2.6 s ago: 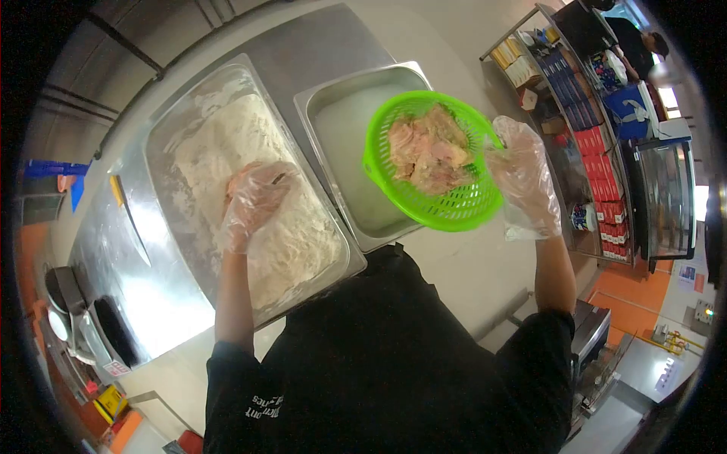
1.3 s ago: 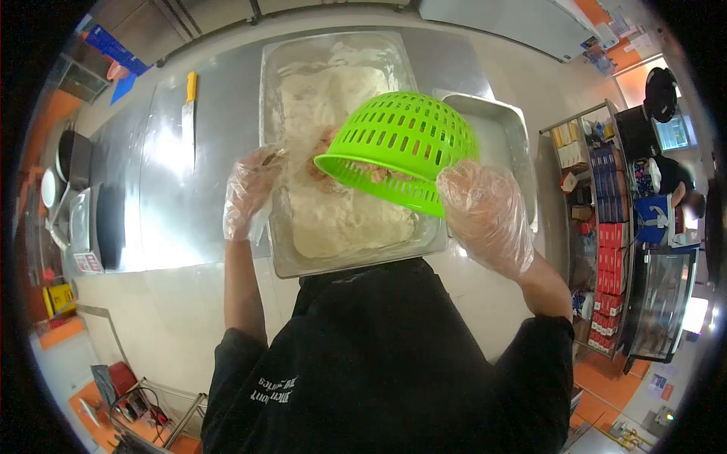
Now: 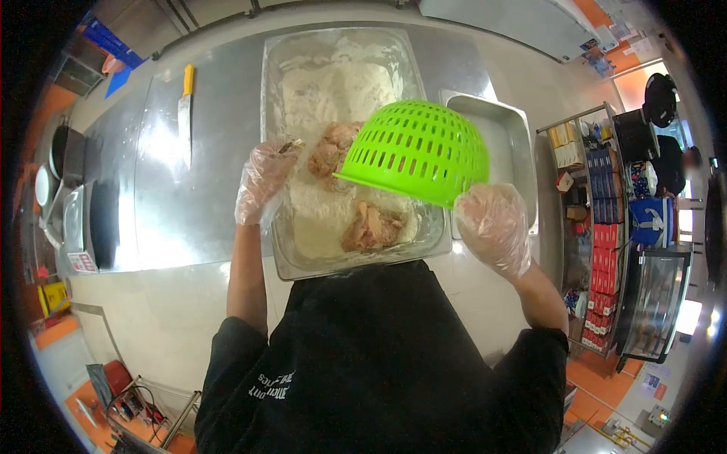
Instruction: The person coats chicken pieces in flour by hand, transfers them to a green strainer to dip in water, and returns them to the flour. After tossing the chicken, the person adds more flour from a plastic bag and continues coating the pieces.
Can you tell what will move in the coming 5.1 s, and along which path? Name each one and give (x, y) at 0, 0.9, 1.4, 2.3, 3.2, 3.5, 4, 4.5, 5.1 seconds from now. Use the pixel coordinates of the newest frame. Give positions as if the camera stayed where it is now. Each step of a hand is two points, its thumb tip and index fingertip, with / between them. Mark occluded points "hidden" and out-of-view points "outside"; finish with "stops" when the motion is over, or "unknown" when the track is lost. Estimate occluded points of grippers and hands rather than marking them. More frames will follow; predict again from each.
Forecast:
green plastic strainer: (413, 152) (449, 158) (448, 155) (439, 162) (449, 137) (449, 128) (484, 138) (502, 172) (511, 165)
single raw chicken piece: hidden (418, 169) (403, 171) (423, 184) (414, 186) (423, 158) (342, 194) (324, 158) (302, 183)
left hand: (297, 150)/(294, 145) (300, 154)/(301, 144) (300, 159)/(302, 153) (374, 174)/(368, 166) (389, 216)/(412, 190) (368, 185)/(377, 142) (325, 202)/(322, 180) (318, 164)/(315, 150) (278, 160)/(279, 153)
right hand: (461, 209)/(466, 210) (520, 173)/(531, 179) (514, 173)/(524, 172) (495, 168)/(502, 144) (503, 147)/(511, 134) (509, 132)/(516, 127) (548, 144)/(553, 141) (546, 162)/(552, 170) (327, 235)/(328, 232)

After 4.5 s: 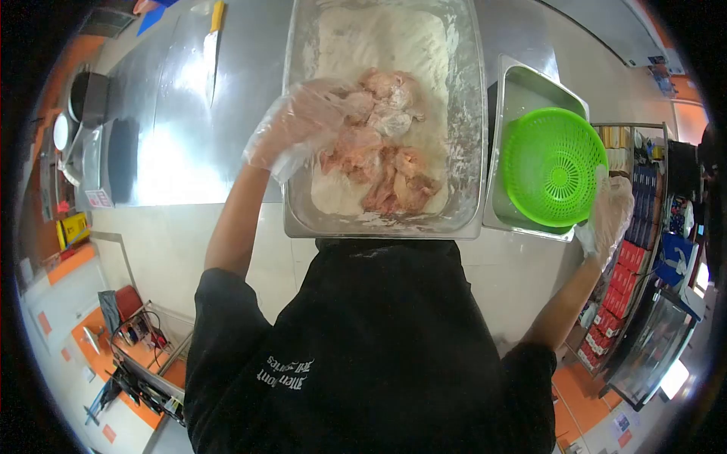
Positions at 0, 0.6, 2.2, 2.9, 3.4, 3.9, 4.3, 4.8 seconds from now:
green plastic strainer: (554, 167) (608, 202) stops
clear plastic bag of flour: hidden hidden hidden (43, 196) (43, 196) (64, 145) (73, 140) (59, 160)
single raw chicken piece: (354, 108) (323, 135) hidden hidden hidden hidden hidden hidden
left hand: (346, 113)/(345, 97) (296, 106)/(300, 98) (174, 240)/(177, 231) (128, 273)/(130, 270) (96, 225)/(99, 223) (76, 116)/(81, 113) (90, 105)/(97, 100) (81, 128)/(83, 131)
right hand: (605, 172)/(608, 182) (347, 192)/(349, 188) (277, 147)/(281, 128) (79, 160)/(79, 176) (80, 139)/(82, 137) (86, 97)/(91, 92) (79, 121)/(85, 116) (95, 159)/(99, 154)

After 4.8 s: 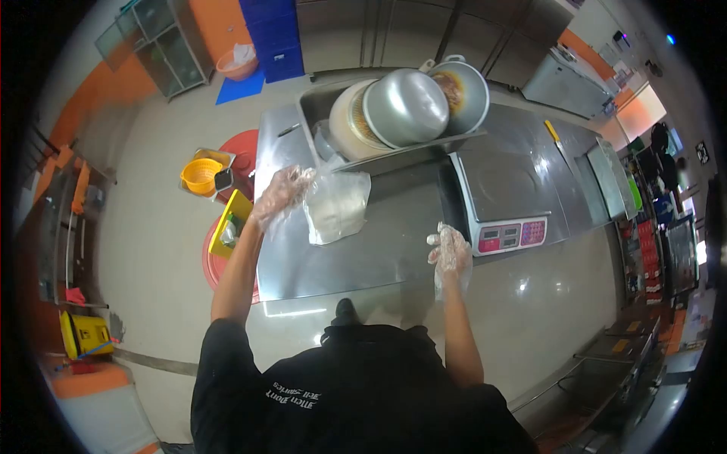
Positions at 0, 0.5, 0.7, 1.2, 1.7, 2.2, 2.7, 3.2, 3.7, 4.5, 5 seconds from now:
clear plastic bag of flour: (336, 205) (571, 284) (620, 272) (674, 227) (661, 208) (652, 190) (656, 184) (656, 181) (652, 180) (659, 178) (657, 168)
left hand: (315, 179)/(307, 189) (501, 240)/(492, 230) (586, 234)/(577, 218) (662, 218)/(660, 211) (656, 189)/(654, 188) (637, 175)/(634, 173) (640, 170)/(639, 170) (632, 184)/(630, 182) (637, 188)/(634, 189) (652, 170)/(649, 168) (660, 168)/(658, 164)
right hand: (446, 230)/(440, 227) (540, 279)/(532, 275) (567, 267)/(559, 259) (639, 245)/(637, 238) (640, 212)/(635, 202) (636, 196)/(632, 188) (634, 193)/(630, 192) (638, 194)/(636, 195) (634, 194)/(629, 196) (638, 189)/(634, 186) (644, 175)/(648, 173)

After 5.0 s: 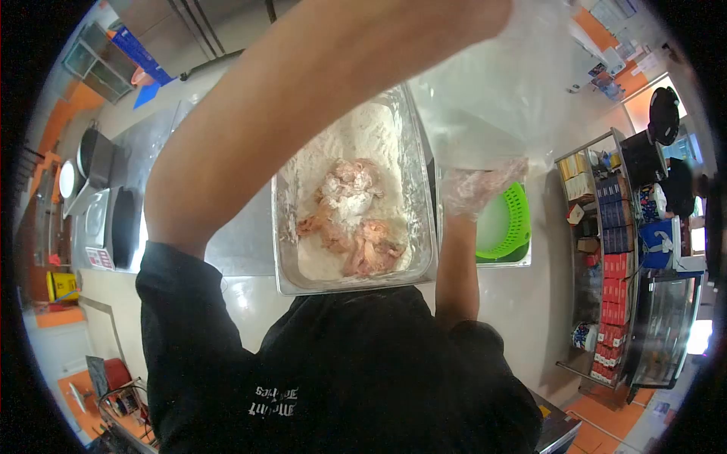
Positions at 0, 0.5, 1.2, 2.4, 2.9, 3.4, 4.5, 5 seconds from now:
clear plastic bag of flour: (491, 96) (434, 146) (405, 151) (417, 195) (424, 212) (435, 214) (392, 227) (326, 200)
left hand: (496, 86)/(481, 66) (331, 84)/(338, 98) (311, 130)/(322, 124) (318, 183)/(320, 180) (352, 197)/(338, 204) (343, 205)/(340, 210) (373, 167)/(380, 155) (305, 203)/(325, 192)
right hand: (458, 148)/(485, 140) (493, 151)/(507, 130) (457, 145)/(477, 116) (464, 181)/(488, 144) (466, 201)/(481, 170) (479, 194)/(491, 163) (409, 277)/(441, 265) (403, 225)/(422, 206)

